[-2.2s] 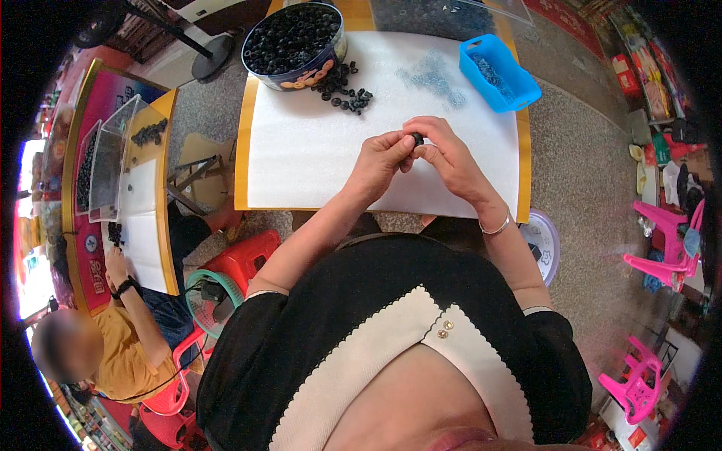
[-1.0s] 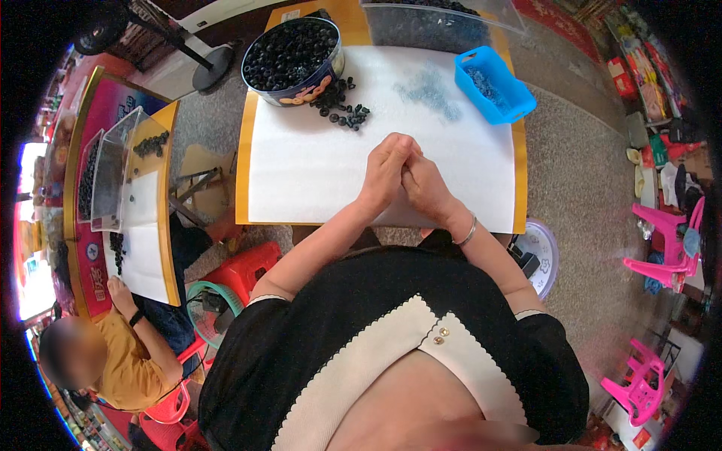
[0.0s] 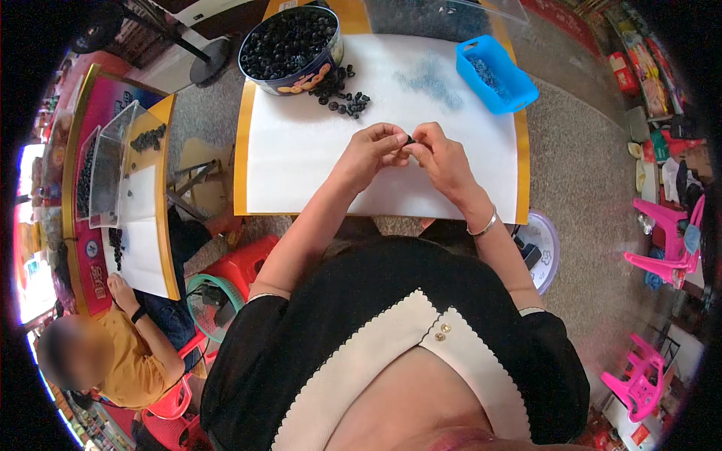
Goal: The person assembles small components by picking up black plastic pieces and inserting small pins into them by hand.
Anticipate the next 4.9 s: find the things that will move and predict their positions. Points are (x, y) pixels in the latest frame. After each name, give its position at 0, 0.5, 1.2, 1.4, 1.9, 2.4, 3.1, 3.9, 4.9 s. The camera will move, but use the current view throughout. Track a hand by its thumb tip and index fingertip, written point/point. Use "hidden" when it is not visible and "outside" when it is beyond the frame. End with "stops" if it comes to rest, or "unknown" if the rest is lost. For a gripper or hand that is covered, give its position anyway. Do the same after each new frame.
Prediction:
black plastic cap: (407, 140) (399, 134) (410, 139) (404, 139) (406, 138) (404, 140) (408, 137) (407, 145) (412, 156)
small black plastic insert: (412, 141) (422, 133) (435, 138) (444, 139) (461, 123) (465, 101) (419, 138) (415, 149) (415, 159)
left hand: (403, 136)/(405, 138) (389, 129)/(404, 128) (398, 133)/(413, 133) (392, 133)/(408, 132) (396, 130)/(412, 132) (392, 130)/(410, 134) (396, 133)/(406, 129) (401, 148)/(407, 136) (404, 151)/(401, 127)
right hand: (412, 148)/(417, 136) (431, 134)/(422, 129) (446, 138)/(436, 131) (455, 143)/(444, 131) (478, 127)/(457, 113) (487, 104)/(463, 100) (430, 143)/(423, 133) (423, 154)/(421, 142) (418, 168)/(405, 146)

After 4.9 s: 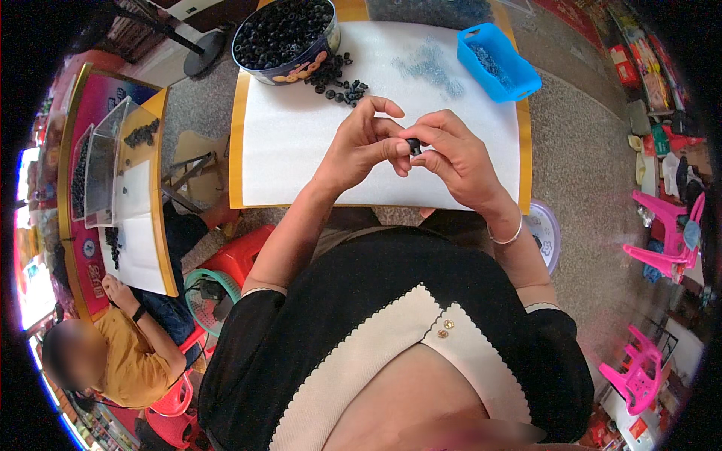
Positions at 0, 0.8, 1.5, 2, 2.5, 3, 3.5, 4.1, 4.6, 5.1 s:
black plastic cap: (413, 145) hidden hidden hidden hidden hidden outside hidden hidden hidden
black plastic cap: hidden hidden hidden hidden hidden hidden hidden hidden (375, 124) (396, 130)
left hand: (404, 139)/(401, 115) (404, 129)/(419, 127) (409, 151)/(410, 146) (409, 146)/(422, 149) (418, 150)/(423, 160) (417, 134)/(428, 137) (384, 121)/(403, 135) (319, 99)/(320, 86) (365, 122)/(372, 119) (391, 129)/(398, 127)
right hand: (420, 157)/(405, 135) (400, 156)/(395, 139) (413, 160)/(407, 150) (412, 161)/(410, 149) (417, 136)/(409, 122) (433, 116)/(408, 120) outside (430, 80)/(427, 77) (379, 130)/(371, 115) (448, 110)/(448, 102)

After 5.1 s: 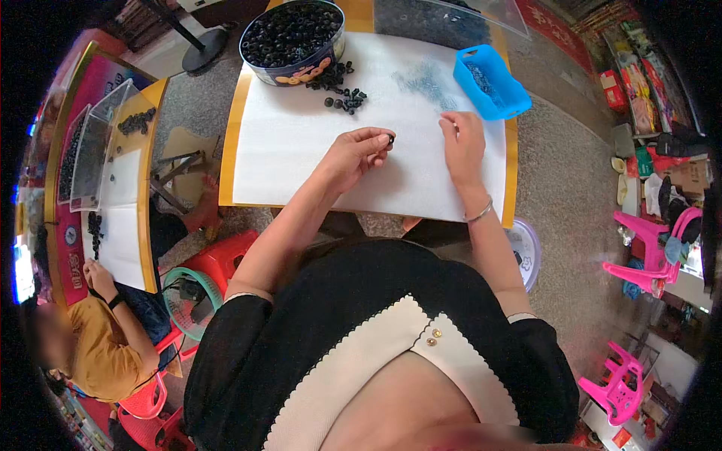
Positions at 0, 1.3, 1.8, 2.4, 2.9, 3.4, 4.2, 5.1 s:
black plastic cap: (390, 140) (385, 131) (394, 150) (382, 130) (378, 126) (374, 121) (376, 122) (384, 131)
small black plastic insert: hidden hidden hidden (398, 102) (391, 113) (384, 120) (380, 123) (386, 132)
left hand: (386, 138)/(392, 137) (377, 131)/(384, 126) (385, 149)/(401, 143) (373, 130)/(386, 124) unknown
right hand: (441, 124)/(441, 117) (402, 130)/(397, 119) (375, 95)/(372, 87) (402, 106)/(398, 95) (400, 117)/(394, 109) (391, 124)/(388, 116) (391, 132)/(384, 125) (391, 138)/(385, 118)

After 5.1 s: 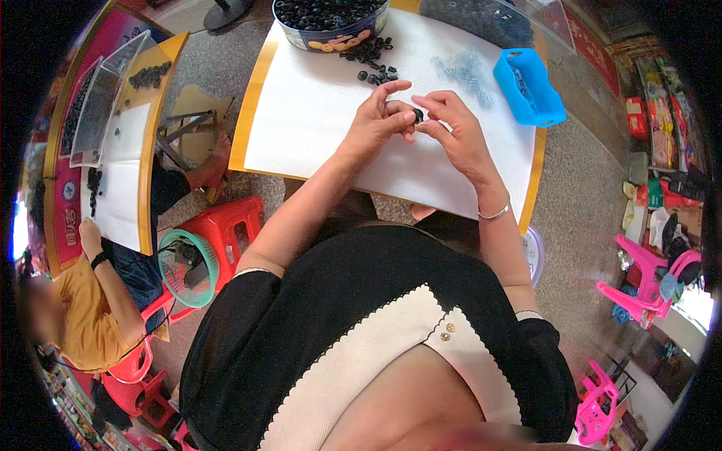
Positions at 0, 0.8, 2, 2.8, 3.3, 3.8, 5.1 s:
left hand: (412, 111)/(411, 89) (416, 111)/(426, 107) (411, 144)/(418, 131) (413, 126)/(420, 126) (416, 130)/(425, 132) (398, 99)/(414, 110) (408, 110)/(424, 116)
right hand: (425, 123)/(422, 102) (404, 125)/(402, 122) (406, 153)/(410, 144) (417, 113)/(402, 102) (427, 105)/(400, 108) (416, 111)/(408, 99) outside

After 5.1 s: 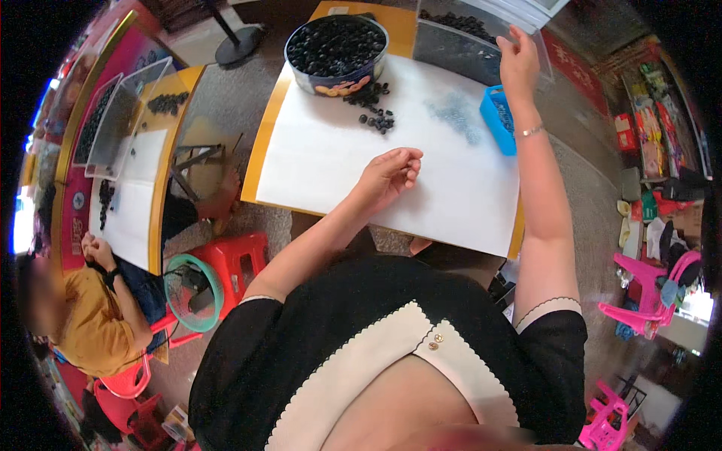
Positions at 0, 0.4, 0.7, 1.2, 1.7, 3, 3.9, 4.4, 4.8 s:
black plastic cap: hidden (363, 117) (363, 116) (385, 124) (408, 150) stops
left hand: (403, 149)/(418, 154) (385, 140)/(387, 139) (363, 121)/(363, 111) (377, 128)/(385, 118) (399, 150)/(406, 145) (397, 145)/(405, 141) (399, 146)/(408, 142) (404, 149)/(412, 143) (396, 148)/(408, 144)
right hand: (503, 36)/(507, 29) (406, 123)/(402, 118) (407, 123)/(403, 119) (401, 128)/(397, 121) (418, 157)/(417, 149) (476, 160)/(481, 153) (446, 155)/(444, 150) (417, 154)/(418, 148) (419, 138)/(416, 136)

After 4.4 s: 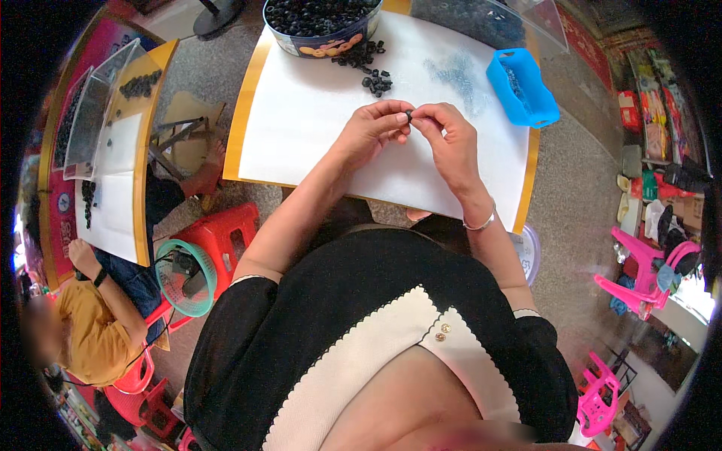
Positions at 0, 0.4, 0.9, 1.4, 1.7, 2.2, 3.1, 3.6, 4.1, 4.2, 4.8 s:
small black plastic insert: hidden hidden hidden (395, 82) (410, 92) (429, 97) (489, 121) (505, 157) (439, 121) (429, 117) (412, 114)
left hand: (403, 115)/(411, 109) (394, 115)/(407, 110) (400, 121)/(413, 116) (401, 118)/(413, 113) (399, 117)/(410, 112) (401, 114)/(411, 112) (393, 109)/(404, 102) (392, 104)/(404, 98) (395, 107)/(406, 101) stops
right hand: (419, 122)/(419, 115) (421, 104)/(417, 101) (397, 82)/(392, 79) (402, 84)/(396, 78) (418, 99)/(417, 92) (415, 94)/(413, 86) (499, 133)/(494, 119) (516, 172)/(513, 153) (445, 129)/(441, 116) (434, 123)/(431, 113) (420, 120)/(419, 109)

